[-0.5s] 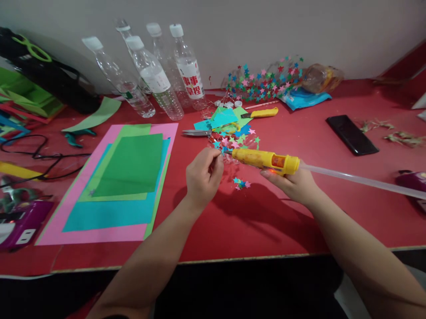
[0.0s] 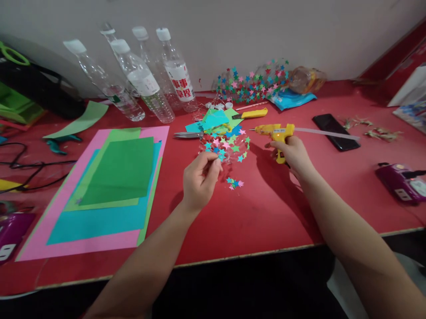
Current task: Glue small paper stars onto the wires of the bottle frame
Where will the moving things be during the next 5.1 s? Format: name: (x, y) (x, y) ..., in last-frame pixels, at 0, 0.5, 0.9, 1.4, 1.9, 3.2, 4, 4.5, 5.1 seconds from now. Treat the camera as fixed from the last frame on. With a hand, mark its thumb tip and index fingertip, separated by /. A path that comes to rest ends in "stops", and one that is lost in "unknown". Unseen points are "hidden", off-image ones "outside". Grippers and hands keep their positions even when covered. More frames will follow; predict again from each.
yellow hot glue gun: (278, 134) (265, 144) (269, 145) stops
small blue paper star: (221, 157) (236, 169) (239, 178) (238, 171) (233, 167) (233, 166) (229, 163) (229, 162) hidden
left hand: (218, 161)/(220, 164) (232, 171)/(231, 175) (238, 178)/(236, 185) (227, 169)/(229, 162) (228, 171)/(232, 162) (232, 169)/(233, 169) (229, 166)/(229, 166) (229, 162)/(227, 165) (228, 161)/(225, 164)
right hand: (270, 140)/(272, 143) (263, 150)/(265, 153) (246, 179)/(244, 182) (242, 172)/(243, 172) (238, 169)/(238, 170) (238, 164)/(239, 165) (237, 167)/(233, 163) (249, 160)/(244, 156) (251, 158)/(246, 154)

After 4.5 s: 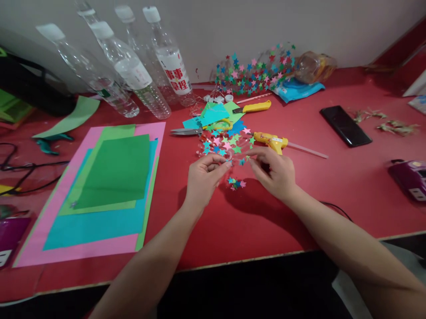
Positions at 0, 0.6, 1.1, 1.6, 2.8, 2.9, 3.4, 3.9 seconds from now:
left hand: (230, 163)/(227, 166) (229, 161)/(225, 164) (230, 161)/(225, 165) (232, 160)/(226, 165) (216, 158)/(219, 160) (205, 153)/(210, 153) (213, 152)/(216, 150) (216, 164)/(220, 159)
right hand: (251, 160)/(246, 156) (254, 157)/(248, 154) (254, 158)/(248, 155) (254, 158)/(247, 156) (250, 166)/(243, 160) (247, 168)/(240, 162) (258, 154)/(251, 151) (245, 185)/(249, 184)

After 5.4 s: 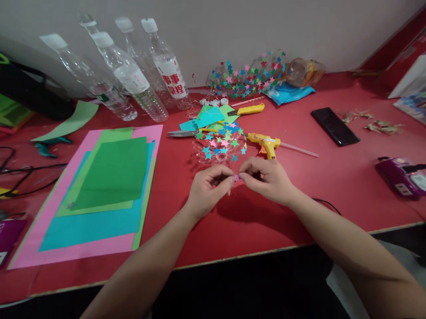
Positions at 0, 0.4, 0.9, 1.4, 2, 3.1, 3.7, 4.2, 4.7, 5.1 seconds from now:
yellow hot glue gun: (266, 143) (266, 143) (264, 142) (276, 115) (256, 156) (254, 156) (254, 157) (285, 125) (265, 144) (263, 144)
small pink paper star: (236, 178) (237, 174) (214, 159) (205, 151) (206, 151) (207, 152) (207, 152) (217, 159) (234, 173) (236, 177)
left hand: (234, 178)/(235, 184) (239, 177)/(237, 179) (213, 161)/(212, 165) (206, 153)/(204, 158) (207, 156)/(206, 159) (207, 157)/(207, 160) (206, 158)/(207, 159) (215, 162)/(216, 164) (233, 173)/(231, 178) (236, 179)/(235, 183)
right hand: (241, 175)/(242, 180) (239, 173)/(241, 178) (264, 146)/(274, 151) (273, 132)/(272, 132) (247, 166)/(246, 170) (244, 167)/(244, 168) (243, 169)/(240, 166) (270, 139)/(271, 138) (263, 149)/(273, 157) (243, 178)/(242, 180)

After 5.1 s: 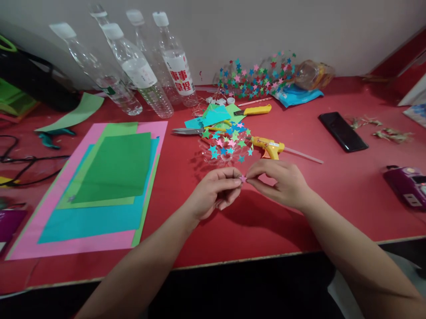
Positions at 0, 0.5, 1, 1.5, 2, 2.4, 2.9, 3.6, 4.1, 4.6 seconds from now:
small pink paper star: (243, 179) (247, 172) (233, 167) (233, 167) (233, 166) (233, 166) (230, 162) (231, 161) (230, 161) hidden
left hand: (243, 181)/(241, 184) (227, 169)/(226, 160) (227, 170)/(230, 165) (228, 172)/(232, 167) (230, 170)/(232, 171) (228, 171)/(233, 170) (228, 167)/(231, 170) (230, 165)/(231, 169) (228, 164)/(229, 167) (225, 164)/(227, 168)
right hand: (251, 180)/(249, 182) (249, 172)/(249, 175) (240, 170)/(239, 173) (240, 169)/(238, 173) (238, 168)/(237, 171) (238, 168)/(237, 170) (246, 164)/(243, 164) (255, 158)/(251, 158) (254, 160)/(249, 159) (253, 161)/(248, 162)

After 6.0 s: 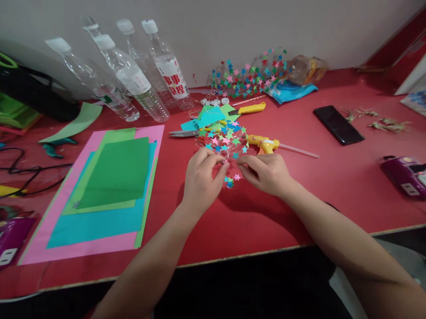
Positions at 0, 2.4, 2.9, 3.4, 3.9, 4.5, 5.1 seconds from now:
small pink paper star: (237, 177) (237, 177) (237, 177) (237, 177) (234, 175) (240, 177) (226, 170)
left hand: (228, 163)/(226, 165) (219, 164)/(216, 172) (224, 168)/(222, 178) (231, 176)/(233, 175) (230, 173)/(226, 180) (243, 180)/(240, 185) (225, 173)/(224, 180)

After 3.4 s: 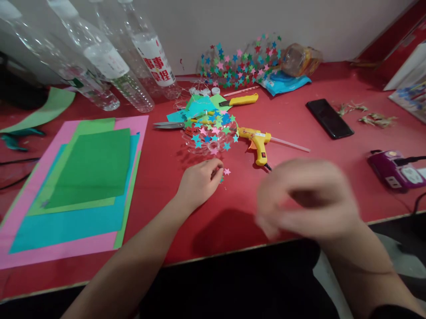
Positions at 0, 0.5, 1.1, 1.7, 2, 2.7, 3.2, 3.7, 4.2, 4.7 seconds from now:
yellow hot glue gun: (258, 140) (258, 140) (258, 140) (257, 140) (262, 132) (245, 141) (240, 147) stops
small pink paper star: (227, 172) (224, 170) (228, 172) (213, 164) (190, 147) stops
left hand: (221, 170)/(223, 170) (219, 168)/(215, 175) (232, 175)/(230, 180) (212, 167)/(210, 175) (188, 151)/(190, 157) (191, 148)/(193, 152) stops
right hand: (261, 207)/(256, 200) (231, 170)/(233, 170) (230, 171)/(232, 173) (254, 143)/(267, 149) (263, 134)/(269, 143) (237, 153)/(237, 160) (233, 157)/(236, 164) stops

